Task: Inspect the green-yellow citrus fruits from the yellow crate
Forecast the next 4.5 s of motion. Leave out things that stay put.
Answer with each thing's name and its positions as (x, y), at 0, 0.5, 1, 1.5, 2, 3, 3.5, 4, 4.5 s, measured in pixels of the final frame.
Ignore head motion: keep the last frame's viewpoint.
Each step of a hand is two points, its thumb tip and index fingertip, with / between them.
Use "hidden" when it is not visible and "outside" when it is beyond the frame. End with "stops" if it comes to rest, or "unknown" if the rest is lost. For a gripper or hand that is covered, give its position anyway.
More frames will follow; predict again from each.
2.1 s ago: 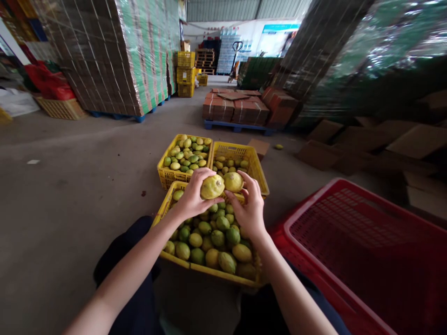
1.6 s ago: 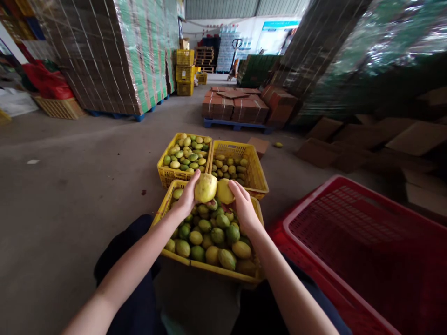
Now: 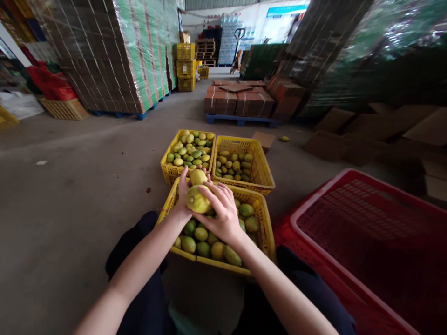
large yellow citrus fruit: (198, 199) (218, 186) (217, 189) (217, 194) (221, 190) (222, 190) (222, 187) (217, 191) (221, 190)
left hand: (189, 162)/(201, 170) (189, 164)/(206, 175) (190, 166)/(203, 174) (195, 172)/(202, 171) (191, 168)/(196, 168) (197, 176)/(206, 176) (192, 170)/(202, 168) (188, 162)/(197, 163) (198, 167)/(206, 170)
right hand: (192, 209)/(194, 186) (208, 194)/(219, 175) (208, 197)/(218, 179) (215, 180)/(214, 184) (223, 182)/(221, 181) (225, 180)/(221, 180) (222, 176)/(217, 179) (204, 200)/(215, 179) (222, 177)/(224, 180)

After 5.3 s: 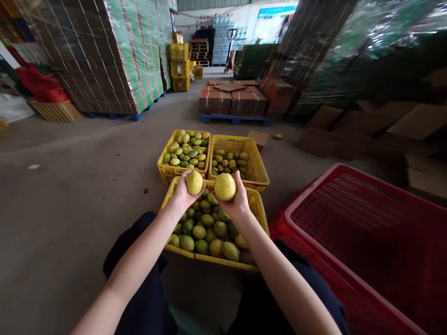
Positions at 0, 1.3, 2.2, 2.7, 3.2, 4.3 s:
large yellow citrus fruit: (225, 187) (231, 186) (225, 186) (211, 197) (216, 175) hidden
right hand: (234, 171)/(226, 176) (237, 177)/(231, 176) (231, 176)/(227, 177) (213, 187)/(212, 190) (224, 179)/(222, 180) (231, 181)/(233, 178)

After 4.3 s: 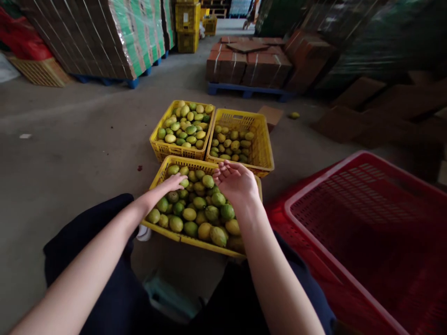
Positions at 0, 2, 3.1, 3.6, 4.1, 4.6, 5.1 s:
pointed green citrus fruit: hidden (262, 190) (232, 187) (227, 175) (236, 181) (230, 190) (246, 171)
yellow oval citrus fruit: hidden hidden (194, 179) (193, 159) (205, 175) (205, 179) (202, 166)
right hand: (226, 164)/(229, 161) (267, 167)/(262, 169) (246, 176)/(240, 175) (216, 176)/(228, 165) (217, 190)/(238, 167) (229, 167)/(219, 179) (225, 179)/(258, 157)

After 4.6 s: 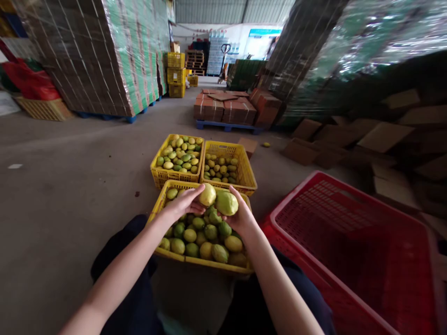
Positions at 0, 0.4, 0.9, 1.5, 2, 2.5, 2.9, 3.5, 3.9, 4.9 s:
pointed green citrus fruit: (226, 203) (236, 185) (221, 184) (210, 202) (214, 199) (218, 200) (216, 203) (211, 200) (217, 195) (218, 197)
yellow oval citrus fruit: (207, 195) (207, 183) (203, 178) (196, 190) (192, 188) (190, 191) (197, 197) (195, 192) (197, 189) (193, 192)
left hand: (206, 183)/(206, 195) (213, 200)/(201, 177) (197, 177)/(197, 171) (195, 175)/(197, 180) (187, 175)/(194, 180) (186, 176)/(194, 176) (195, 175)/(204, 190) (188, 170)/(199, 180) (189, 177)/(198, 175) (186, 178)/(192, 177)
right hand: (224, 185)/(217, 195) (224, 191)/(243, 176) (225, 181)/(227, 173) (215, 185)/(209, 188) (220, 182)/(214, 189) (222, 183)/(214, 189) (223, 190)/(212, 194) (220, 185)/(209, 188) (221, 181)/(216, 183) (223, 184)/(218, 178)

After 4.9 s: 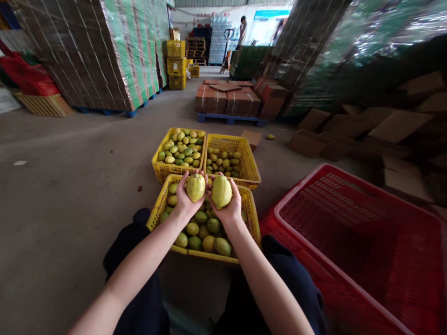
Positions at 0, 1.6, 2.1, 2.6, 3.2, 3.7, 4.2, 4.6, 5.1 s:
pointed green citrus fruit: (221, 192) (217, 192) (218, 187) (220, 183) (223, 177) (225, 179) (224, 190) (225, 191) (251, 185)
yellow oval citrus fruit: (196, 187) (197, 186) (198, 185) (196, 186) (202, 174) (204, 177) (197, 184) (195, 186) (182, 161)
left hand: (189, 172)/(195, 172) (188, 177)/(193, 176) (189, 173)/(197, 171) (192, 179)/(204, 177) (213, 182)/(199, 164) (210, 184)/(199, 168) (194, 171)/(207, 168) (194, 175)/(202, 168) unknown
right hand: (227, 178)/(221, 172) (220, 181)/(218, 181) (223, 174)/(216, 175) unknown

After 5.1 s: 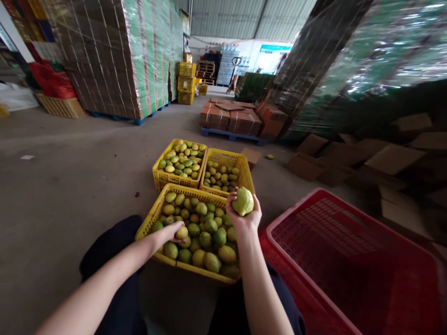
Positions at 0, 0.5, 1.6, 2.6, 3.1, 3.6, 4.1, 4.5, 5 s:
yellow oval citrus fruit: (180, 171) (173, 154) hidden hidden hidden hidden hidden hidden hidden
light green citrus fruit: hidden hidden hidden hidden (169, 207) (152, 195) (146, 187) (152, 187) (181, 192)
bumpy yellow-green citrus fruit: hidden hidden hidden hidden hidden hidden hidden (184, 188) (200, 201)

